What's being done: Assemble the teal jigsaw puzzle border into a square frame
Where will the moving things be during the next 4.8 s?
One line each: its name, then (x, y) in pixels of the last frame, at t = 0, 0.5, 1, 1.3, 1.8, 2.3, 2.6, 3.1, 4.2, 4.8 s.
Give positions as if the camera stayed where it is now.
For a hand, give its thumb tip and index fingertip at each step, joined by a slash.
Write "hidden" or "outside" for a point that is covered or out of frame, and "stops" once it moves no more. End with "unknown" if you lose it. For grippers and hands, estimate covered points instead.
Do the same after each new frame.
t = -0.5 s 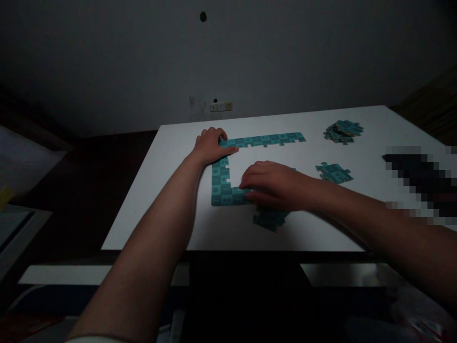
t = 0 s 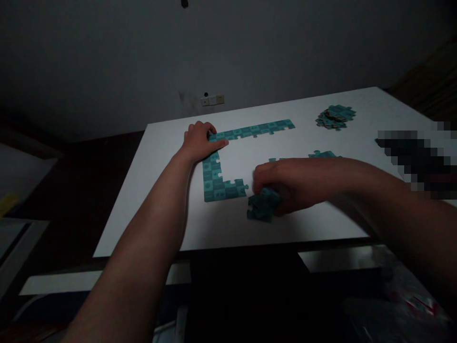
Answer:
teal edge piece: (267, 199) (262, 188) (256, 183) (255, 184) (255, 185) (256, 185) (257, 184) (296, 201) stops
right hand: (278, 207)/(262, 201) (262, 196)/(253, 193) (254, 189)/(248, 182) (258, 189)/(250, 188) (255, 189)/(246, 182) (252, 191)/(243, 184) (252, 192)/(245, 183) (273, 195)/(275, 197) (265, 210)/(265, 202) (265, 216)/(260, 203)

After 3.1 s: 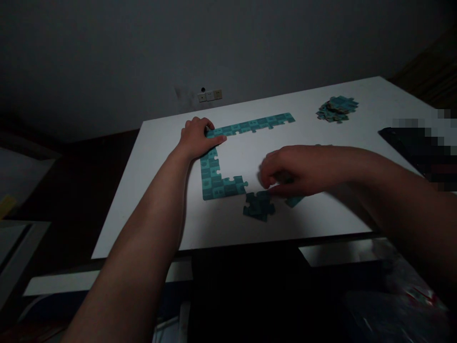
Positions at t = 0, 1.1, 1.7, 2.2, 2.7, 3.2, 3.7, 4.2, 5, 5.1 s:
teal edge piece: (256, 210) (256, 210) (258, 205) (258, 184) (247, 179) (244, 180) (245, 175) stops
teal edge piece: (260, 202) (260, 202) (260, 199) (263, 178) (257, 175) (258, 175) (277, 176) (271, 168) (260, 167) (275, 172)
left hand: (222, 141)/(212, 132) (222, 140)/(213, 132) (226, 139)/(212, 133) (220, 137)/(207, 133) (220, 137)/(208, 131) (218, 137)/(208, 132) (218, 133)/(207, 132) (215, 135)/(206, 130) stops
right hand: (272, 192)/(274, 193) (265, 207)/(265, 199) (265, 213)/(260, 199) (262, 190)/(248, 182) (251, 186)/(237, 179) (246, 183)/(238, 177) (285, 192)/(262, 175) (271, 180)/(262, 168) (259, 172)/(249, 167) (269, 174)/(261, 174)

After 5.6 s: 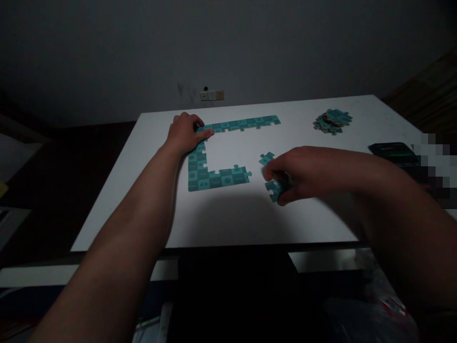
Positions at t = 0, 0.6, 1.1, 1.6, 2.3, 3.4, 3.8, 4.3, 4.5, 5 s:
teal edge piece: (277, 190) (256, 172) stops
right hand: (281, 201)/(271, 186) (252, 182)/(247, 171) (257, 174)/(251, 165) (270, 150)/(268, 150) (265, 166)/(256, 163) (274, 177)/(265, 166) (273, 177)/(266, 170) (278, 180)/(262, 166) (279, 179)/(263, 169) (272, 175)/(259, 161)

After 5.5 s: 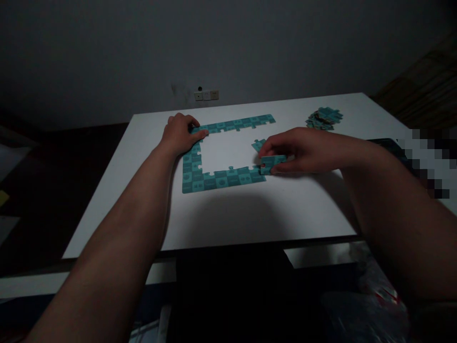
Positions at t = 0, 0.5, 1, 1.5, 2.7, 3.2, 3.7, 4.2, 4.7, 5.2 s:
teal edge piece: (258, 146) (258, 146) (258, 146) (258, 146) (258, 146) (263, 152) (267, 151) stops
left hand: (205, 134)/(198, 128) (205, 134)/(199, 128) (205, 135)/(199, 129) (205, 134)/(200, 129) (206, 134)/(199, 129) (205, 135)/(200, 129) (197, 134)/(191, 129) stops
right hand: (269, 177)/(260, 166) (269, 172)/(265, 165) (273, 172)/(279, 166) (261, 171)/(273, 168) (266, 155)/(261, 141) (265, 161)/(265, 147) (266, 157)/(270, 148) (268, 162)/(256, 152) (261, 152)/(256, 142) (262, 154)/(256, 147)

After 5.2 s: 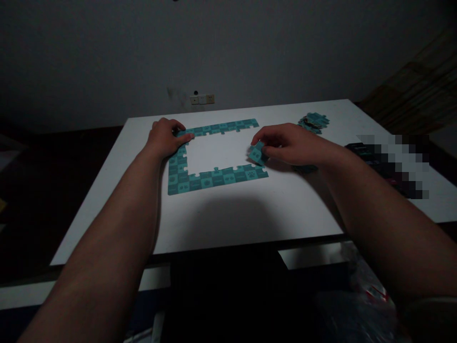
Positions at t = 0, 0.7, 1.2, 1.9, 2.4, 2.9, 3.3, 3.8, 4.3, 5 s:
teal edge piece: (200, 180) (200, 180) (200, 180) (200, 180) (200, 180) (199, 181) (194, 187) stops
teal edge piece: (234, 174) (234, 174) (234, 174) (234, 174) (234, 174) (232, 173) (228, 182) stops
teal edge piece: (217, 177) (217, 177) (217, 177) (217, 177) (217, 177) (216, 178) (210, 185) stops
teal edge piece: (257, 152) (267, 165) (268, 170) (272, 168) (272, 168) (269, 167) (268, 177) (268, 178) stops
teal edge piece: (255, 171) (255, 171) (255, 171) (255, 171) (255, 171) (249, 168) (247, 179) (248, 181) stops
teal jigsaw piece: hidden hidden hidden (301, 165) (301, 165) (301, 165) (295, 160) (279, 152) (264, 151) (252, 154)
teal jigsaw piece: hidden hidden hidden (302, 163) (302, 163) (302, 163) (295, 158) (279, 150) (267, 146) (262, 144)
teal jigsaw piece: hidden hidden hidden (303, 161) (303, 161) (303, 161) (296, 155) (281, 146) (271, 139) (264, 139)
right hand: (253, 157)/(247, 150) (263, 168)/(261, 164) (260, 173)/(264, 167) (266, 128)/(267, 122) (309, 115)/(305, 109) (288, 154)/(287, 146) (301, 170)/(291, 160) (281, 160)/(275, 151) (265, 148)/(266, 141) (255, 147)/(260, 139)

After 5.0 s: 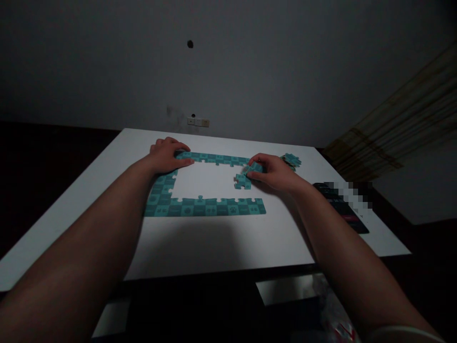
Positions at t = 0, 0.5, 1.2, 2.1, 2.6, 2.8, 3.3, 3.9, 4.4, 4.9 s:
teal jigsaw piece: (243, 182) (230, 191) stops
teal jigsaw piece: (250, 173) (248, 174) (246, 174) (248, 182) (246, 181) (248, 183) (244, 182) (242, 183) (240, 186) (240, 186)
teal jigsaw piece: (253, 170) (251, 170) (248, 171) (251, 177) (248, 177) (249, 178) (247, 178) (246, 179) (256, 170) (253, 182)

